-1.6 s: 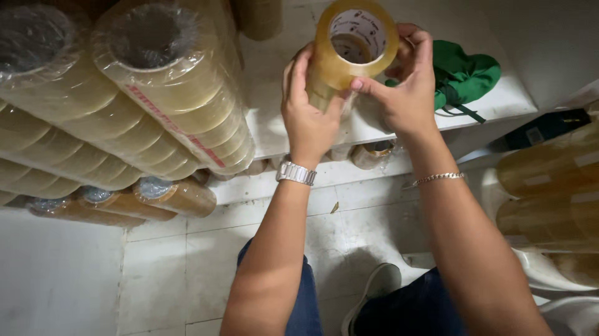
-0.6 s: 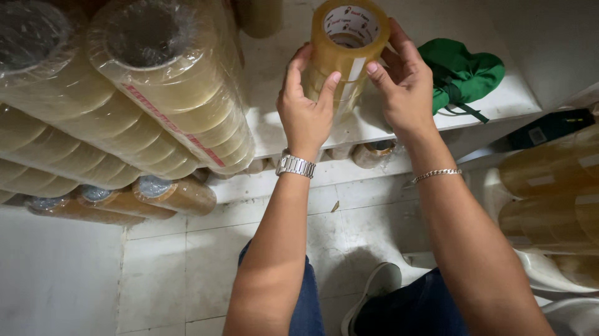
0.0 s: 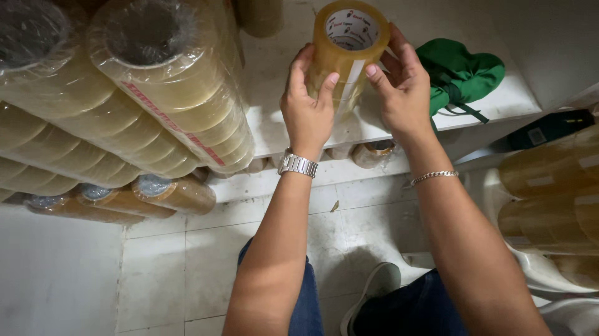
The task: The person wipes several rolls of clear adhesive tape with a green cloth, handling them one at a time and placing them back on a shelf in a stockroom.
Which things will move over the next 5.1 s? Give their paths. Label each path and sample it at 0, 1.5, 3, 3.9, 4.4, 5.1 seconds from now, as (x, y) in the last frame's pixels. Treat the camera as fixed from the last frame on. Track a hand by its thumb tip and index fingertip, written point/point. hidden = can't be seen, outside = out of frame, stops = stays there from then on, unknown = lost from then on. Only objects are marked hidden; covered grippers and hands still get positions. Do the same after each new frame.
green cloth: (462, 74) (462, 74) (463, 114) (568, 165) (503, 139) (493, 142)
left hand: (333, 72)/(309, 48) (334, 81)/(311, 58) (443, 179)/(436, 115) (460, 217)/(509, 203) (542, 210)/(575, 189) outside
right hand: (368, 67)/(390, 24) (367, 66)/(390, 25) (445, 140)/(454, 122) (512, 165)/(494, 146) (460, 159)/(462, 148) (465, 163)/(470, 151)

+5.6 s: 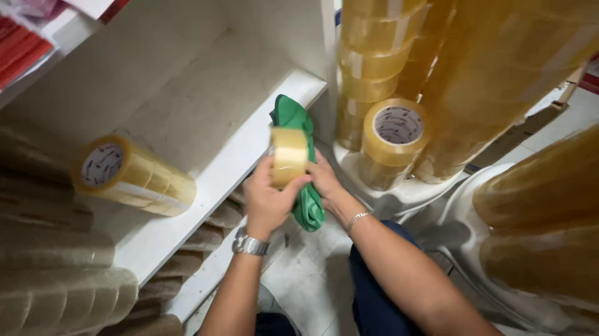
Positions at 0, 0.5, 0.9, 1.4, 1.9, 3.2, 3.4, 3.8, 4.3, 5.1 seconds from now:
green cloth: (301, 149) (284, 160) (266, 181) (233, 193) (249, 186) (285, 208) (302, 212) (297, 211) (270, 220) (253, 191)
roll of clear yellowish tape: (289, 156) (243, 173) (258, 182) (223, 183) (251, 183) (252, 188) (250, 184) (210, 171) (216, 166) (231, 185)
left hand: (310, 178)/(289, 162) (254, 187)/(237, 176) (267, 197)/(251, 181) (236, 196)/(224, 187) (256, 200)/(241, 186) (242, 219)/(239, 196) (231, 205)/(232, 180) (199, 187)/(190, 162) (247, 192)/(209, 163) (267, 222)/(240, 196)
right hand: (295, 160)/(298, 143) (288, 185)/(299, 139) (270, 209)/(271, 160) (250, 214)/(227, 198) (252, 204)/(234, 172) (276, 200)/(259, 155) (291, 195)/(266, 165) (288, 195)/(270, 196) (265, 216)/(251, 172) (256, 221)/(244, 169)

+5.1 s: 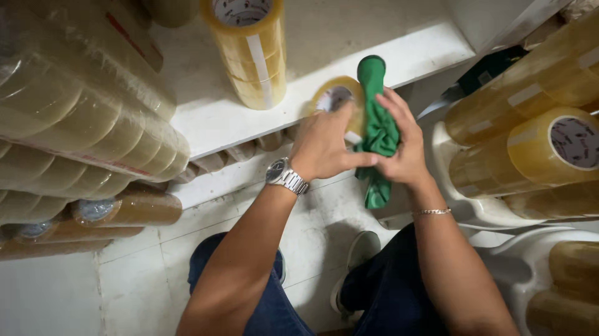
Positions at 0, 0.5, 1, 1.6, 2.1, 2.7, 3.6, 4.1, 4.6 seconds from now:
green cloth: (377, 126) (372, 128) (384, 161) (380, 171) (372, 174) (370, 175) (365, 175) (362, 153) (352, 149)
roll of clear yellowish tape: (339, 107) (337, 108) (360, 128) (353, 107) (350, 88) (350, 72) (358, 67) (343, 29) outside
left hand: (386, 166)/(355, 124) (375, 159)/(348, 117) (373, 168)/(354, 148) (312, 98)/(365, 109) (338, 103)/(353, 78) (368, 112)/(351, 105) (361, 108)/(364, 86) (312, 73)/(335, 56) (244, 31)/(252, 6)
right hand: (361, 158)/(379, 97) (355, 152)/(368, 109) (377, 157)/(381, 97) (376, 164)/(369, 97) (375, 167)/(362, 127) (364, 166)/(355, 119) (360, 173)/(345, 116) (369, 162)/(355, 107) (366, 163)/(352, 111)

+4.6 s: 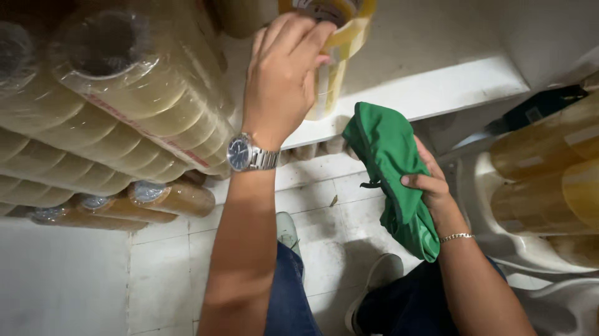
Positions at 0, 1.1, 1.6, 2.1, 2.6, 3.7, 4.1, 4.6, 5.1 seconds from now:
green cloth: (393, 168) (393, 170) (393, 172) (392, 172) (393, 172) (412, 176) (413, 110) (417, 144) (422, 135)
roll of clear yellowish tape: (332, 19) (318, 32) (317, 33) (318, 31) (319, 30) outside stops
roll of clear yellowish tape: (583, 194) (583, 194) (583, 194) (583, 194) (583, 194) (583, 194) (583, 194) (572, 186) (592, 188)
left hand: (320, 50)/(333, 29) (327, 35)/(308, 26) (321, 38)/(298, 25) (322, 38)/(294, 27) (325, 38)/(287, 12) (364, 42)/outside (542, 195)/(566, 142) (577, 204)/outside outside
right hand: (407, 183)/(397, 131) (406, 183)/(397, 133) (406, 182)/(402, 133) (405, 183)/(399, 134) (405, 183)/(399, 134) (419, 172)/(420, 133) (423, 155)/(437, 125) (425, 151)/(439, 115) (427, 147)/(438, 115)

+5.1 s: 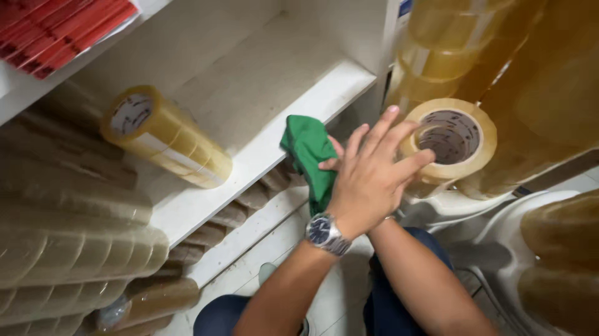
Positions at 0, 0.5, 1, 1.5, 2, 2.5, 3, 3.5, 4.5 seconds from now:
green cloth: (311, 157) (333, 164) (282, 148) (319, 152) (283, 173) (311, 159) (278, 168) (289, 168) (296, 162)
roll of clear yellowish tape: (447, 140) (296, 135) (279, 135) (294, 146) (292, 150) (298, 153) (296, 155) (303, 160) (306, 156)
left hand: (421, 173)/(432, 158) (290, 164)/(275, 147) (271, 159)/(256, 146) (282, 169)/(274, 154) (279, 169)/(268, 157) (280, 172)/(272, 161) (279, 170)/(274, 153) (284, 168)/(280, 160) (286, 173)/(281, 157)
right hand: (317, 166)/(317, 134) (333, 160)/(336, 129) (287, 173)/(279, 135) (311, 171)/(316, 142) (279, 201)/(281, 156) (311, 166)/(306, 138) (284, 182)/(269, 166) (292, 170)/(284, 149) (305, 171)/(293, 143)

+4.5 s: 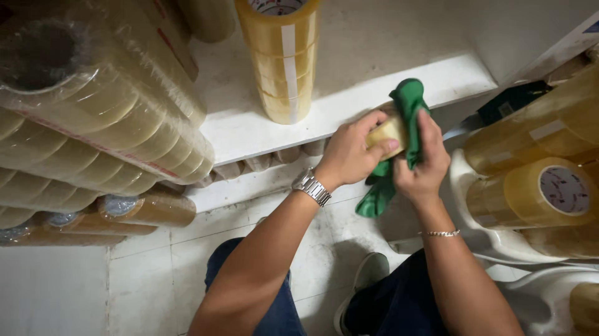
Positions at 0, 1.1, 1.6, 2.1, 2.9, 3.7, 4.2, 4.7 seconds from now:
green cloth: (404, 135) (400, 138) (411, 195) (422, 198) (404, 200) (396, 205) (388, 198) (385, 148)
roll of clear yellowish tape: (387, 132) (382, 136) (399, 138) (401, 121) (395, 122) (382, 104) (377, 101) (359, 99)
left hand: (393, 141)/(390, 122) (396, 147)/(392, 127) (394, 145)/(400, 137) (393, 134)/(396, 113) (394, 131)/(391, 123) (396, 146)/(384, 122) (391, 142)/(385, 125) (370, 114)/(371, 106)
right hand: (404, 148)/(419, 113) (403, 148)/(412, 122) (417, 150)/(418, 127) (402, 144)/(399, 134) (393, 168)/(390, 157) (386, 163)/(386, 151) (378, 146)/(383, 138) (380, 149)/(391, 120)

